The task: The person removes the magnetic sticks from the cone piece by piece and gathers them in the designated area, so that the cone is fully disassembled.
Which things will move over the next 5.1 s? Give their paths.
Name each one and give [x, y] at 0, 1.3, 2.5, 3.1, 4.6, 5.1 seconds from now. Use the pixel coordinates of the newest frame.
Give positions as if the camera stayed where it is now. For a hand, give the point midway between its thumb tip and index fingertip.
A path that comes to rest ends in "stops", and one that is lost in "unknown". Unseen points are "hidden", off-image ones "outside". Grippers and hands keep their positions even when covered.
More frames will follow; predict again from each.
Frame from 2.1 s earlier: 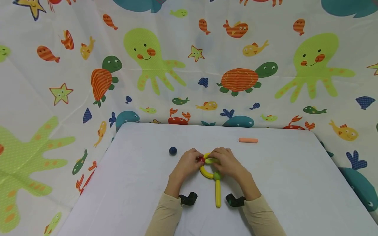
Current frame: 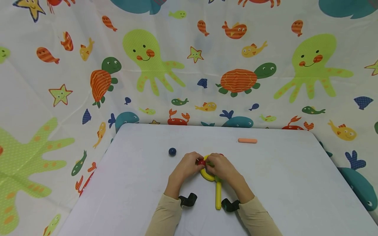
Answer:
light green straight magnetic stick: [210, 164] [212, 161] [227, 148] [234, 150] [243, 147] [244, 146]
right hand: [202, 166] [205, 163] [222, 150] [230, 151] [242, 147] [243, 146]

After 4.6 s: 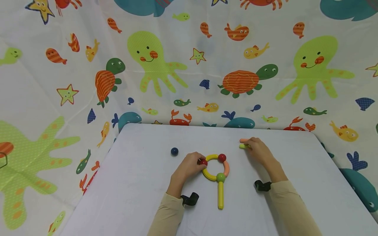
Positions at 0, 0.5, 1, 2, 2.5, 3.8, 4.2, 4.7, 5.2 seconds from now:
yellow straight magnetic stick: [221, 195] [221, 195] [221, 195] [221, 195] [222, 194] [228, 194] [237, 190] [226, 173] [225, 172]
yellow curved magnetic stick: [209, 176] [209, 176] [209, 176] [209, 176] [208, 177] [208, 179] [212, 184] stops
linked magnetic balls and curved sticks: [216, 164] [216, 164] [216, 164] [216, 164] [214, 163] [211, 164] [208, 169] [206, 174] [204, 176]
left hand: [203, 164] [203, 164] [203, 164] [203, 164] [201, 165] [200, 165] [201, 163] [210, 167] [213, 170]
right hand: [244, 147] [245, 147] [245, 146] [241, 146] [233, 151] [217, 175] [217, 174] [214, 171] [215, 170]

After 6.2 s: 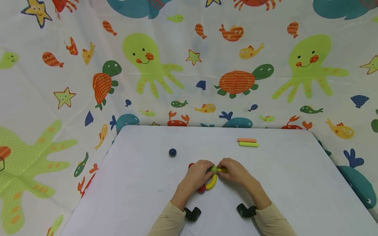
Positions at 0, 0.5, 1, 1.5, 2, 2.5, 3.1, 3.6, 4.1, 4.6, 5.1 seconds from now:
yellow straight magnetic stick: [224, 170] [226, 169] [227, 168] [230, 167] [231, 167] [232, 163] [241, 153] [246, 149] stops
right hand: [215, 173] [217, 172] [218, 170] [223, 169] [226, 169] [227, 164] [237, 154] [243, 151] stops

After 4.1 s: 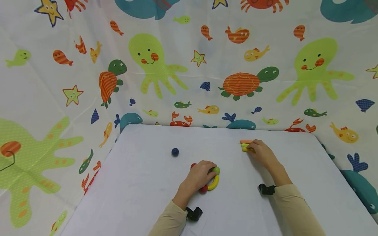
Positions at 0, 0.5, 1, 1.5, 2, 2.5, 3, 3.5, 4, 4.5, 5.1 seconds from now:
yellow curved magnetic stick: [215, 184] [215, 184] [215, 184] [215, 184] [218, 181] [218, 176] [217, 171] [218, 173] [218, 173] [218, 171] [224, 168]
linked magnetic balls and curved sticks: [204, 178] [204, 178] [204, 178] [204, 180] [206, 187] [207, 187] [208, 190] [209, 191] [209, 192] [208, 192] [205, 186]
left hand: [214, 171] [214, 171] [214, 171] [213, 172] [210, 171] [208, 169] [207, 170] [208, 172] [207, 172] [204, 171] [194, 167]
right hand: [246, 151] [247, 151] [247, 150] [242, 151] [231, 155] [218, 163] [210, 172] [209, 175] [210, 174] [211, 173] [218, 168]

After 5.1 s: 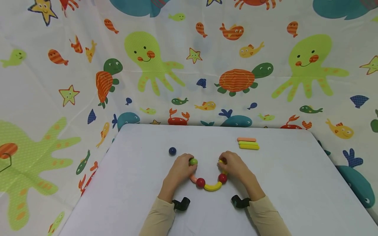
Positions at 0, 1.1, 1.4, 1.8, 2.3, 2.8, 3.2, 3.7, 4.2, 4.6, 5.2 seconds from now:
yellow curved magnetic stick: [221, 164] [229, 169] [229, 168] [229, 168] [229, 167] [228, 168] [227, 169] [227, 168] stops
linked magnetic balls and curved sticks: [203, 182] [201, 175] [200, 173] [199, 170] stops
left hand: [192, 164] [179, 164] [177, 165] [176, 165] [177, 162] [195, 160] [209, 162] [218, 166] [219, 168] stops
right hand: [216, 164] [225, 161] [226, 161] [228, 162] [229, 160] [225, 159] [223, 163] [223, 169] stops

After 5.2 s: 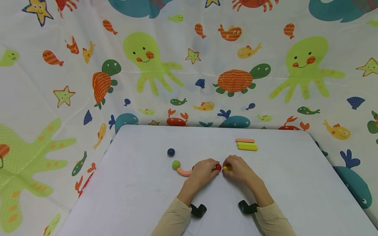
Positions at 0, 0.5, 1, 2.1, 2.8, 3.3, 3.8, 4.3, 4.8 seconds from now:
yellow curved magnetic stick: [227, 168] [229, 167] [231, 168] [243, 155] [255, 154] [261, 154] [262, 155] hidden hidden
right hand: [220, 170] [222, 169] [225, 170] [239, 157] [251, 155] [258, 156] [258, 156] [258, 152] [246, 152]

